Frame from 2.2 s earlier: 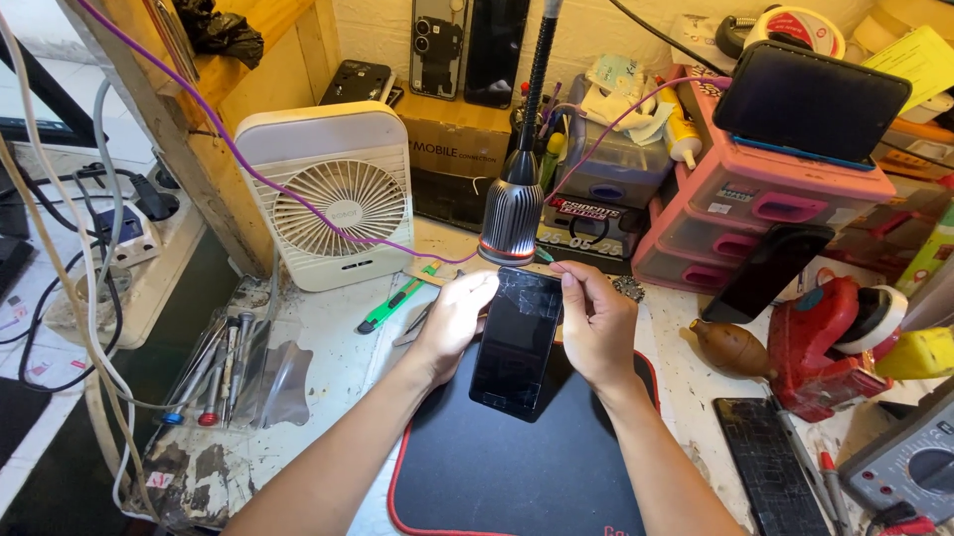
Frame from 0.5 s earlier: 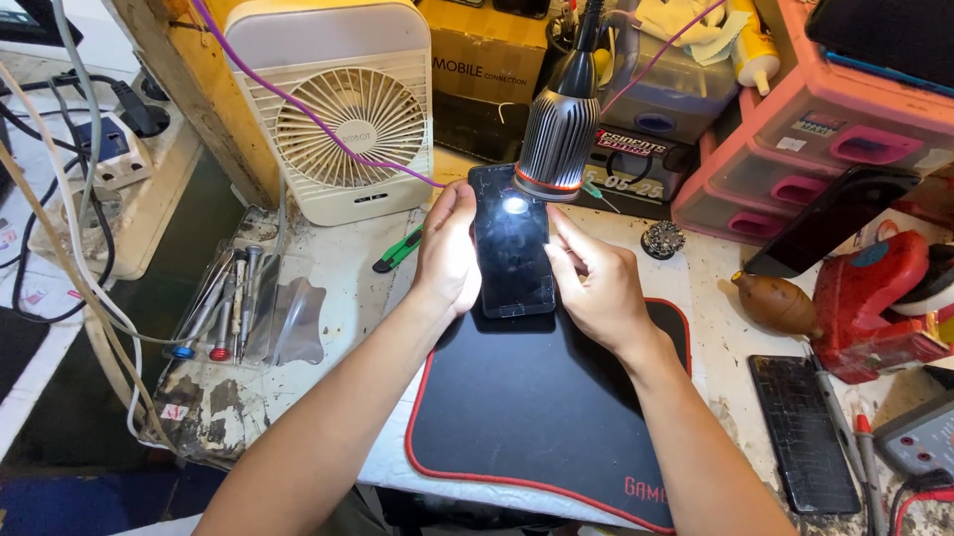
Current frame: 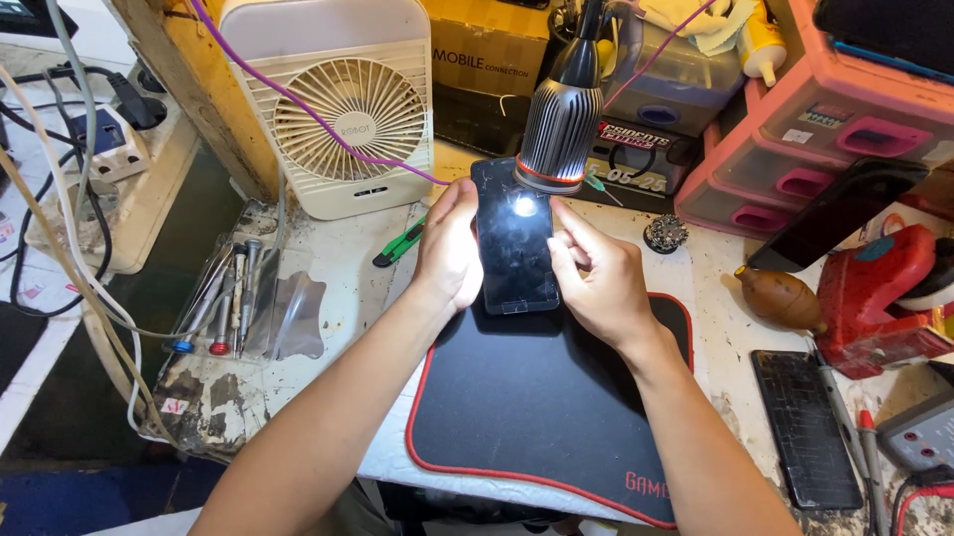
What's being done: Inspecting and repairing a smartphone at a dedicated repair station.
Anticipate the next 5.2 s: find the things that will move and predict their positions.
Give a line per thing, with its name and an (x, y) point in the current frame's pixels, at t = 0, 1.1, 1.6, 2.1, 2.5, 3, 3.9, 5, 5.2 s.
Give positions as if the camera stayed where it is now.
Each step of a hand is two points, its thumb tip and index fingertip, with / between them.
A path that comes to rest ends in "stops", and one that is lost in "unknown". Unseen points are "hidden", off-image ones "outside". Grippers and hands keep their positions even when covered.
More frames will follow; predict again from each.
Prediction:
black Vivo smartphone with cracked screen: (516, 238) (512, 235) (511, 237) (509, 239) (510, 242) (511, 241) (510, 246) (501, 252) (500, 253)
left hand: (465, 184)/(478, 179) (459, 182)/(479, 178) (463, 179)/(484, 179) (460, 179)/(481, 180) (468, 186)/(484, 176) (467, 188)/(484, 177) (471, 184)/(490, 191) (478, 173)/(473, 207) (479, 179)/(476, 210)
right hand: (561, 247)/(556, 203) (561, 246)/(554, 203) (556, 250)/(553, 205) (552, 256)/(552, 213) (551, 259)/(552, 218) (548, 260)/(550, 221) (544, 263)/(550, 225) (529, 270)/(538, 231) (528, 270)/(536, 231)

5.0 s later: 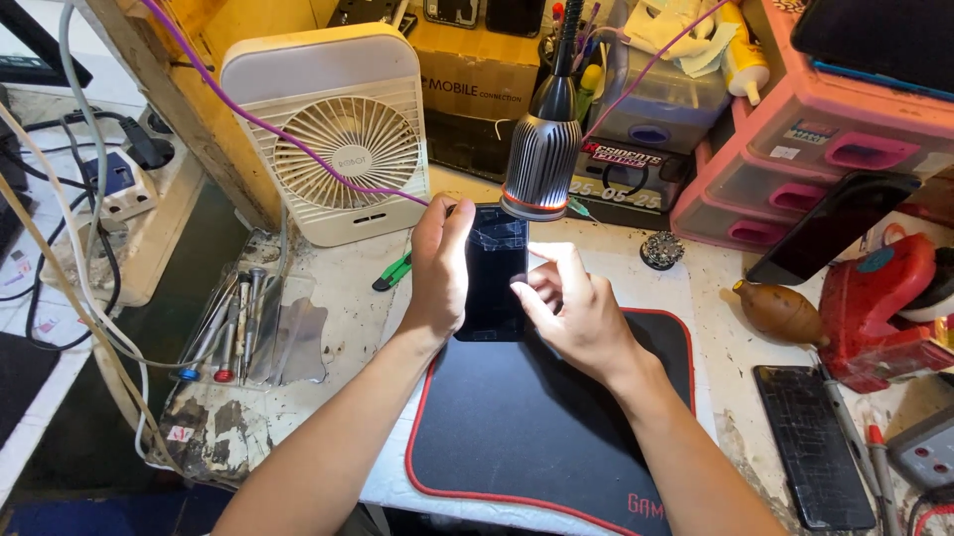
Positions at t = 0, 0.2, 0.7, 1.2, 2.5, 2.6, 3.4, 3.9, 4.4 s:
black Vivo smartphone with cracked screen: (493, 274) (493, 275) (500, 273) (500, 272) (500, 263) (503, 263) (505, 258) (548, 277) (538, 285)
left hand: (467, 200)/(464, 232) (468, 205)/(467, 234) (500, 230)/(505, 223) (500, 232)/(500, 224) (500, 244)/(490, 232) (503, 244)/(493, 232) (496, 236)/(501, 195) (503, 232)/(515, 191) (513, 232)/(518, 208)
right hand: (523, 291)/(531, 252) (522, 290)/(529, 252) (514, 289)/(519, 281) (518, 290)/(520, 290) (522, 286)/(525, 297) (523, 285)/(526, 295) (523, 279)/(526, 282) (579, 237)/(574, 262) (618, 214)/(581, 265)

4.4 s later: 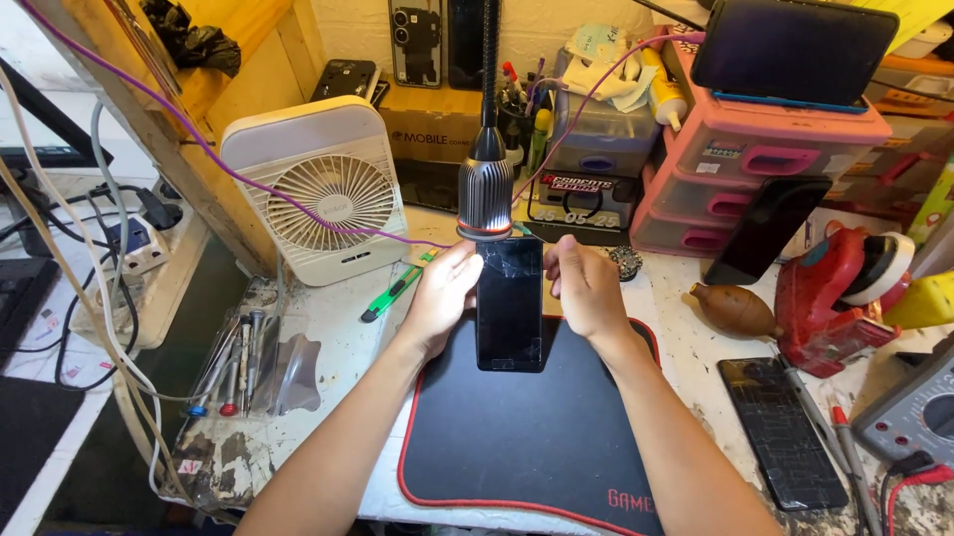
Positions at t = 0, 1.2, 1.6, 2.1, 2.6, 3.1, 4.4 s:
black Vivo smartphone with cracked screen: (510, 304) (545, 269) (525, 269) (477, 271) (533, 275) (569, 220) (477, 260)
left hand: (482, 258)/(486, 237) (512, 249)/(527, 254) (499, 234)/(509, 223) (451, 222)/(483, 248) (501, 243)/(509, 263) (483, 242)/(479, 213) (458, 203)/(458, 199)
right hand: (568, 234)/(546, 282) (591, 239)/(567, 259) (559, 259)/(543, 240) (487, 298)/(477, 270) (554, 249)/(536, 281) (593, 229)/(575, 241) (496, 296)/(479, 266)

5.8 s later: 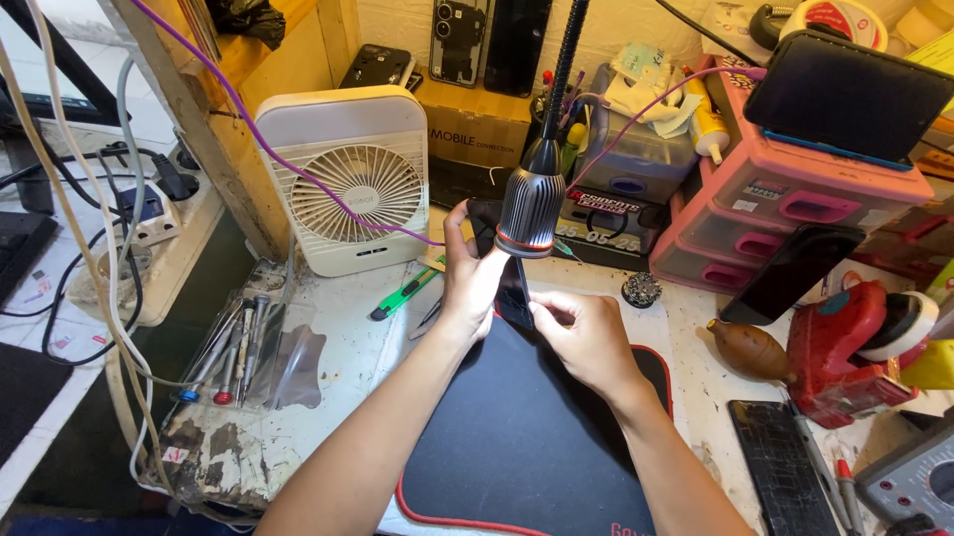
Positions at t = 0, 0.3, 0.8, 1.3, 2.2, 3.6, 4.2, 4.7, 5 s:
black Vivo smartphone with cracked screen: (502, 271) (503, 270) (518, 287) (518, 286) (513, 277) (502, 269) (506, 262) (489, 270) (487, 268)
left hand: (509, 229)/(472, 204) (510, 230)/(473, 204) (534, 245)/(496, 210) (537, 247)/(495, 211) (515, 236)/(494, 211) (505, 223)/(488, 210) (480, 215)/(461, 209) (446, 215)/(462, 201) (445, 215)/(469, 189)
right hand: (536, 306)/(520, 294) (538, 305)/(528, 302) (539, 295)/(538, 324) (539, 299)/(547, 340) (527, 295)/(538, 346) (519, 303)/(543, 351) (546, 286)/(532, 279) (518, 331)/(514, 289) (535, 329)/(523, 286)

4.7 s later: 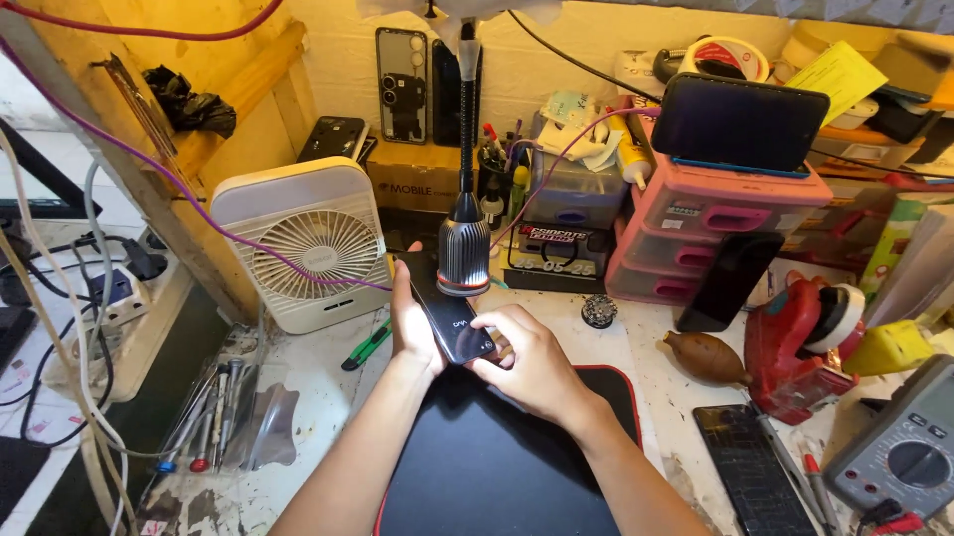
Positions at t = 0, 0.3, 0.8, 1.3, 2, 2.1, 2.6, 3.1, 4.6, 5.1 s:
black Vivo smartphone with cracked screen: (446, 308) (444, 307) (445, 307) (450, 311) (485, 307) (498, 290) (542, 291) (656, 269) (685, 274) (674, 275)
left hand: (399, 262)/(416, 247) (397, 263)/(419, 236) (394, 253)/(428, 224) (399, 267)/(443, 246) (451, 278)/(460, 285) (457, 268)/(474, 280) (503, 288)/(527, 323) (507, 301)/(545, 342) (516, 309)/(543, 343) (515, 307)/(543, 338)
right hand: (478, 363)/(470, 324) (497, 359)/(481, 319) (484, 351)/(470, 327) (479, 352)/(471, 341) (518, 310)/(532, 264) (513, 323)/(528, 264) (512, 322)/(604, 237) (609, 266)/(717, 242) (644, 272)/(698, 239) (643, 268)/(699, 236)

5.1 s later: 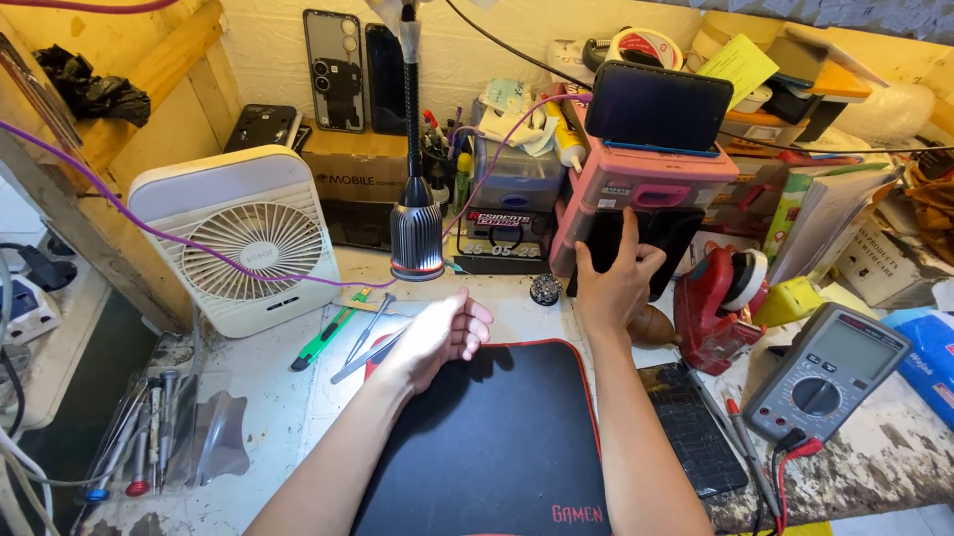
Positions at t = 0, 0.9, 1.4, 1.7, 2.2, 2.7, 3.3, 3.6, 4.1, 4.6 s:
left hand: (464, 289)/(492, 318) (432, 345)/(431, 340) (418, 320)/(427, 331) (404, 343)/(408, 342) (403, 353)/(405, 346) (387, 347)/(392, 354) (392, 345)/(396, 353) stops
right hand: (581, 246)/(628, 213) (424, 434)/(413, 371) (385, 507)/(362, 455) outside/(335, 509) (465, 432)/(460, 389) outside/(446, 514) (533, 507)/(531, 507) (529, 495)/(534, 505) (531, 493)/(538, 497) (469, 450)/(483, 387)

